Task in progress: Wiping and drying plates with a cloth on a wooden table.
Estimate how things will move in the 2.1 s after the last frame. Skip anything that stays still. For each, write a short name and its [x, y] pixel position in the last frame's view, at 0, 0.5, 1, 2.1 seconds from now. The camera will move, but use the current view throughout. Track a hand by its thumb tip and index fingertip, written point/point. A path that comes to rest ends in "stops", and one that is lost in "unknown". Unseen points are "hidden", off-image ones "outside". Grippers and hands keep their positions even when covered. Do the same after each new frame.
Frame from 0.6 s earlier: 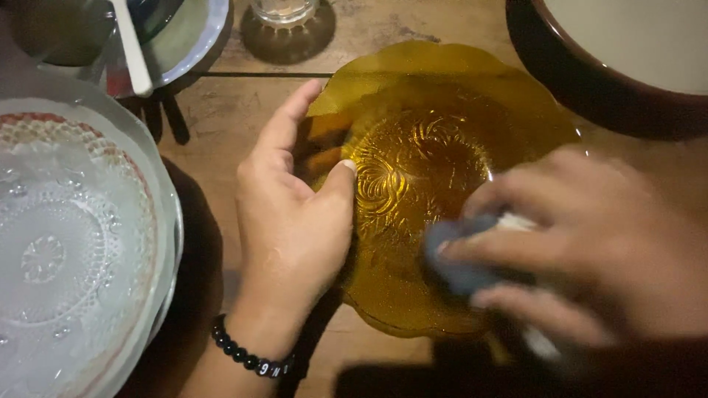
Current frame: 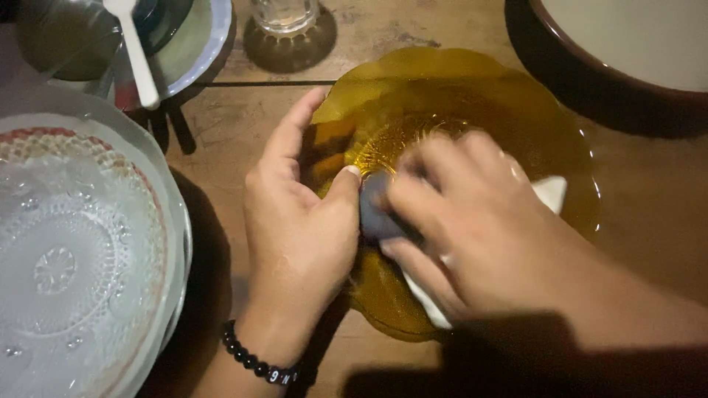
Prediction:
grey and white cloth: [415, 232] [449, 120] hidden [409, 83]
right hand: [395, 252]/[390, 202] [451, 134]/[433, 73] unknown

